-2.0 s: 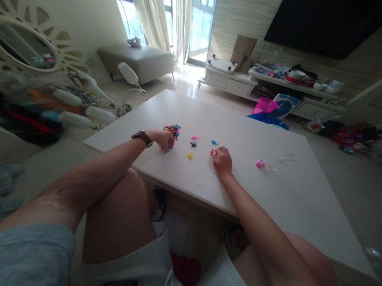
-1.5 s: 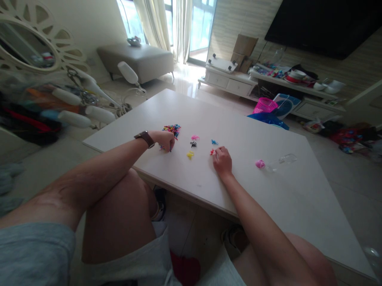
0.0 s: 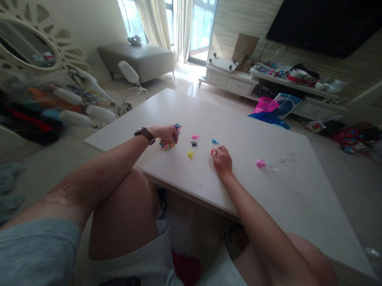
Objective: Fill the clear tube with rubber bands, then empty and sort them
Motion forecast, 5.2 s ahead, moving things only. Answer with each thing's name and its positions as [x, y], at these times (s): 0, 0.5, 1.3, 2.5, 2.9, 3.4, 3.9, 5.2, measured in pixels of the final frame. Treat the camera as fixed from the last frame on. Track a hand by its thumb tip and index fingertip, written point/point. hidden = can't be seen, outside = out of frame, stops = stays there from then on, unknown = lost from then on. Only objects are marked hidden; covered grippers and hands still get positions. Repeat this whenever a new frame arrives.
left hand: [173, 145]/[175, 145] [182, 147]/[183, 146] [203, 154]/[205, 151] [193, 142]/[194, 142] [192, 142]/[194, 141] [192, 143]/[193, 142] [192, 151]/[193, 148] [207, 153]/[208, 147]
right hand: [215, 152]/[212, 154] [214, 152]/[212, 154] [205, 160]/[201, 155] [206, 157]/[204, 154] [206, 157]/[204, 154] [206, 157]/[205, 155] [207, 157]/[205, 156] [204, 161]/[200, 153]

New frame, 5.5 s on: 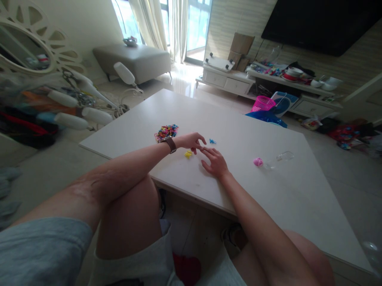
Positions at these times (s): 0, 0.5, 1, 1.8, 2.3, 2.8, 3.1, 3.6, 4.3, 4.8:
blue rubber band: [200, 149] [201, 147] [216, 143] hidden hidden hidden hidden hidden hidden hidden
left hand: [206, 151]/[206, 146] [207, 149]/[207, 145] [198, 134]/[196, 133] [196, 132]/[194, 132] [193, 132]/[192, 130] [177, 139]/[177, 138] [170, 147]/[171, 144] [170, 148]/[171, 146] [170, 145]/[169, 143] [171, 146]/[172, 143]
right hand: [202, 161]/[198, 150] [204, 158]/[201, 148] [214, 150]/[215, 144] [214, 150]/[216, 144] [214, 150]/[213, 147] stops

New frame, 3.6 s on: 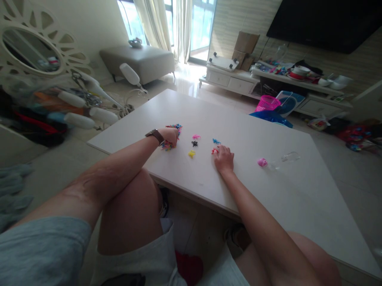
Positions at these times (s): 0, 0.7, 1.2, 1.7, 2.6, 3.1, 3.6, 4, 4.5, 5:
left hand: [174, 148]/[174, 145] [174, 144]/[173, 142] [175, 145]/[176, 143] [173, 144]/[175, 142] [173, 144]/[172, 142] [176, 146]/[177, 144] [174, 146]/[178, 145] [179, 145]/[183, 143] [191, 150]/[195, 148] [193, 152]/[196, 148]

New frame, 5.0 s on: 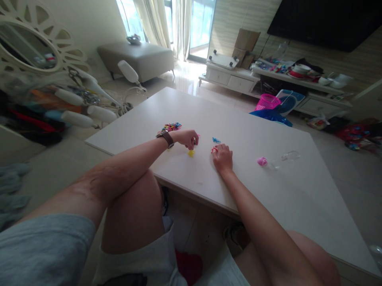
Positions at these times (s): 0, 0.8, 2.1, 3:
left hand: [192, 151]/[196, 147] [194, 149]/[197, 147] [205, 147]/[209, 146] [206, 146]/[211, 141]
right hand: [216, 150]/[214, 149] [215, 150]/[213, 149] [206, 156]/[203, 149] [207, 156]/[204, 146]

